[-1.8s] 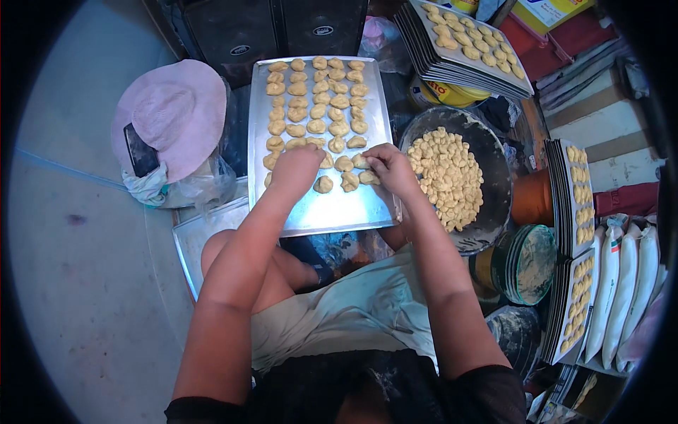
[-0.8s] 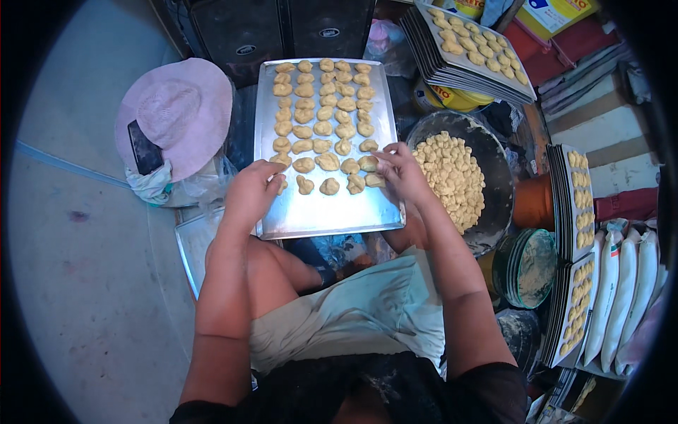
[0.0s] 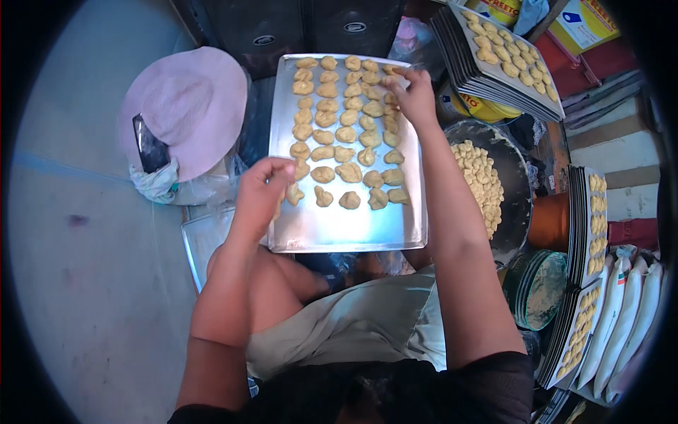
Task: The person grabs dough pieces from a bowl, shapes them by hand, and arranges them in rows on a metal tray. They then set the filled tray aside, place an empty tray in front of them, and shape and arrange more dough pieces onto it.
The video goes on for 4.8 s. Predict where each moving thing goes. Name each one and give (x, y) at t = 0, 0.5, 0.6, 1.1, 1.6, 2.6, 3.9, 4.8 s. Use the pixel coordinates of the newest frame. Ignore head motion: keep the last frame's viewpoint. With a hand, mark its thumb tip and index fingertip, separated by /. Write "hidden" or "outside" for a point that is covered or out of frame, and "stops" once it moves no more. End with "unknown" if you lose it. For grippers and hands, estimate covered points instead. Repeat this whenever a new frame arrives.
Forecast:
small handful of dough pieces: hidden hidden hidden hidden (439, 223) (324, 243) (358, 249) hidden
dough piece: hidden (288, 207) (294, 210) hidden hidden (297, 221) stops
dough piece: (391, 72) (328, 215) (321, 218) hidden hidden (323, 220) stops
dough piece: hidden hidden hidden hidden hidden (363, 210) hidden (347, 224)
left hand: (292, 172)/(295, 166) (294, 213)/(286, 195) (298, 216)/(293, 200) (339, 235)/(343, 220) (343, 222)/(347, 208) (325, 222)/(330, 220) (354, 230)/(366, 210) (342, 196)/(346, 188)
right hand: (387, 82)/(397, 72) (324, 219)/(325, 209) (325, 223)/(322, 216) (450, 190)/(454, 181) (441, 226)/(438, 222) (358, 220)/(357, 209) (363, 238)/(363, 222) (376, 198)/(376, 186)

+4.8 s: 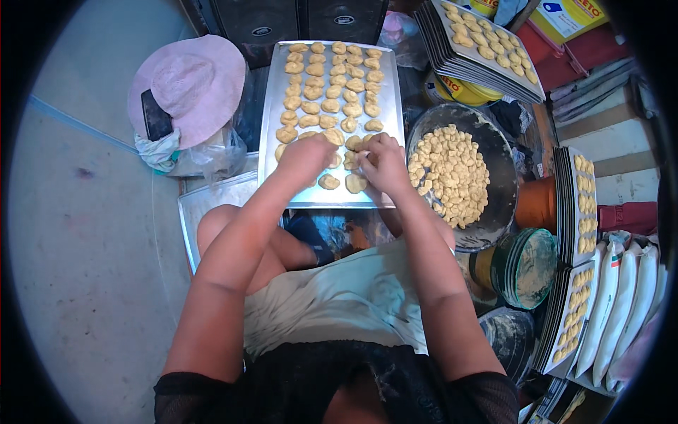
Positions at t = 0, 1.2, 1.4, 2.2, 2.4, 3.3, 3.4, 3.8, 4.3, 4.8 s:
left hand: (327, 161)/(331, 155) (286, 150)/(286, 141) (283, 133)/(282, 124) (290, 118)/(295, 112) (317, 125)/(321, 119) (350, 125)/(352, 123) (340, 113)/(343, 109) (326, 109)/(328, 104) (300, 106)/(305, 103) (286, 102)/(292, 97)
right hand: (359, 163)/(358, 152) (319, 157)/(313, 151) (313, 143)/(310, 135) (347, 124)/(343, 115) (355, 131)/(352, 121) (378, 127)/(376, 122) (376, 120)/(375, 114) (360, 114)/(355, 104) (323, 110)/(317, 104) (326, 111)/(316, 102)

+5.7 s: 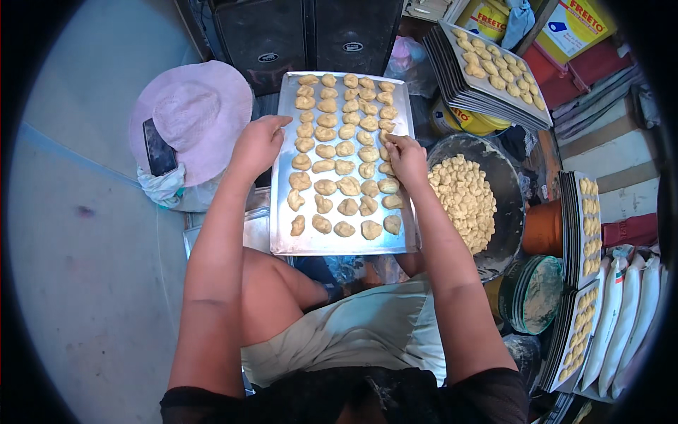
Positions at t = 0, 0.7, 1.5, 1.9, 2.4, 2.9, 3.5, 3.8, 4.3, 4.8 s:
empty metal baking tray: (252, 233) (252, 233) (247, 277) (237, 277) (153, 298) (172, 184) (330, 144) (342, 156) (339, 165) (346, 152)
left hand: (279, 133)/(289, 121) (346, 122)/(353, 124) (226, 317)/(210, 314) (221, 339)/(216, 341) (127, 401)/(130, 400) (57, 275)/(66, 280) (250, 208)/(244, 214) (272, 215)/(264, 219) (271, 218)/(263, 222) (411, 183)/(410, 161)
right hand: (389, 146)/(388, 142) (368, 136)/(368, 123) (235, 342)/(201, 323) (220, 333)/(204, 316) (216, 312)/(203, 270) (272, 232)/(285, 205) (402, 160)/(415, 147) (407, 171)/(418, 158) (339, 124)/(371, 90) (454, 201)/(472, 189)

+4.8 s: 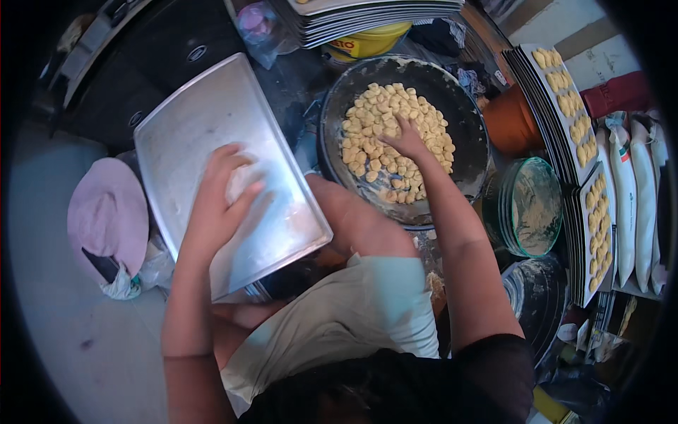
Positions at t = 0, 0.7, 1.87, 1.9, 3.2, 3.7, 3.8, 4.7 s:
heap of dough pieces: (394, 170) (389, 166) (382, 172) (382, 170) (194, 192) stops
dough piece: hidden hidden hidden hidden (164, 166) (152, 130) (144, 136) hidden
left hand: (259, 185)/(248, 161) (382, 141)/(362, 126) (367, 187)/(374, 162) (368, 184)/(374, 161) (179, 178)/(162, 154) (163, 133)/(159, 123) (159, 142)/(154, 128) (189, 108)/(184, 98)
right hand: (376, 140)/(396, 114) (400, 155)/(402, 141) (379, 194)/(392, 162) (382, 191)/(393, 161) (196, 141)/(192, 107) (179, 132)/(173, 118) (186, 133)/(180, 118) (204, 100)/(206, 88)

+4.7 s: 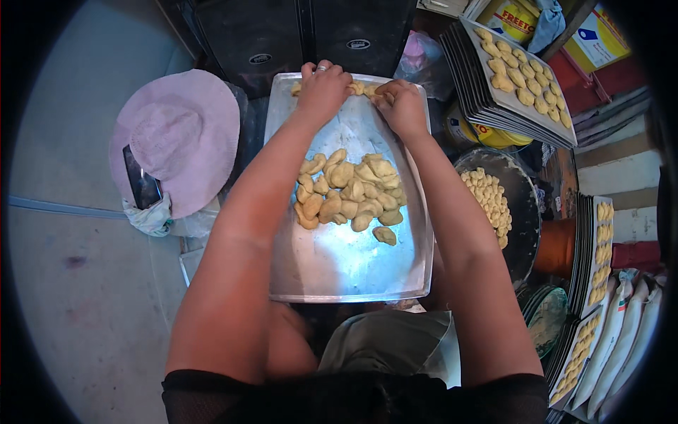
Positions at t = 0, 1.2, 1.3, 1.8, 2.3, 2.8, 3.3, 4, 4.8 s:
dough piece: hidden (314, 168) (323, 128) (327, 104) stops
dough piece: hidden hidden hidden (347, 146) (377, 108) (381, 111) (375, 109) stops
dough piece: hidden hidden hidden hidden hidden (412, 152) (396, 134) hidden hidden
dough piece: hidden hidden hidden hidden hidden hidden (309, 177) (305, 153) (300, 128)
left hand: (348, 95)/(347, 81) (288, 113)/(295, 97) (297, 121)/(307, 107) (328, 115)/(334, 101) (352, 111)/(356, 102) (373, 115)/(378, 107) (313, 193)/(320, 175) (326, 128)/(324, 118) (374, 134)/(380, 123)
right hand: (374, 102)/(381, 93) (320, 173)/(310, 163) (329, 132)/(324, 124) (348, 113)/(351, 104) (383, 119)/(380, 102) (400, 112)/(402, 111) (392, 140)/(396, 125) (355, 122)/(359, 110) (387, 142)/(397, 134)

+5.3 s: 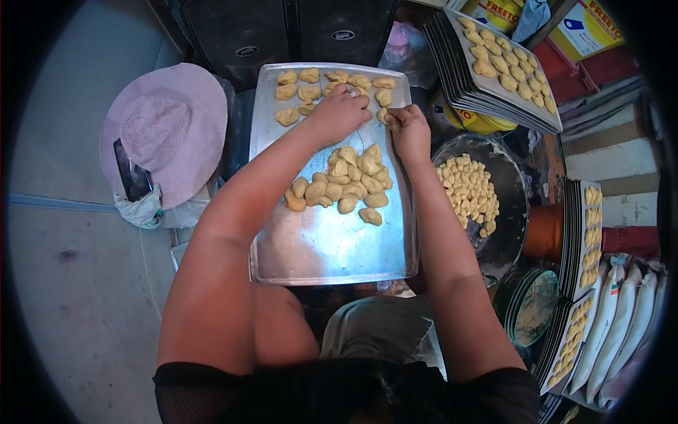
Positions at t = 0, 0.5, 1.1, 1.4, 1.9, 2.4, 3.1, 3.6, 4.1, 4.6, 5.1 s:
dough piece: (287, 172) (287, 172) (291, 172) (279, 120) stops
dough piece: hidden hidden hidden (336, 156) (330, 122) stops
dough piece: hidden hidden hidden hidden (367, 150) (358, 135) (356, 129) (356, 129) (356, 129) (356, 129) hidden
dough piece: hidden hidden hidden hidden hidden (379, 148) (384, 129) stops
dough piece: hidden hidden hidden hidden (332, 160) (332, 160) (285, 151) (283, 149) (280, 147) stops
dough piece: hidden hidden hidden hidden hidden hidden (348, 175) (334, 144) stops
dough piece: hidden hidden hidden hidden hidden hidden hidden hidden (370, 172) (383, 145) hidden
left hand: (356, 124)/(367, 118) (275, 121)/(278, 103) (289, 187)/(298, 170) (283, 130)/(278, 113) (322, 131)/(325, 118) (353, 140)/(355, 131) (281, 158)/(283, 150) (289, 150)/(290, 141) (324, 152)/(326, 139) (350, 154)/(354, 143) (279, 158)/(279, 140)
right hand: (387, 119)/(387, 113) (375, 126)/(387, 123) (316, 123)/(312, 112) (335, 160)/(338, 149) (370, 157)/(368, 146) (376, 158)/(377, 143) (351, 185)/(349, 171) (337, 154)/(331, 139) (350, 151)/(355, 141) (387, 152)/(393, 143) (346, 155)/(347, 144)

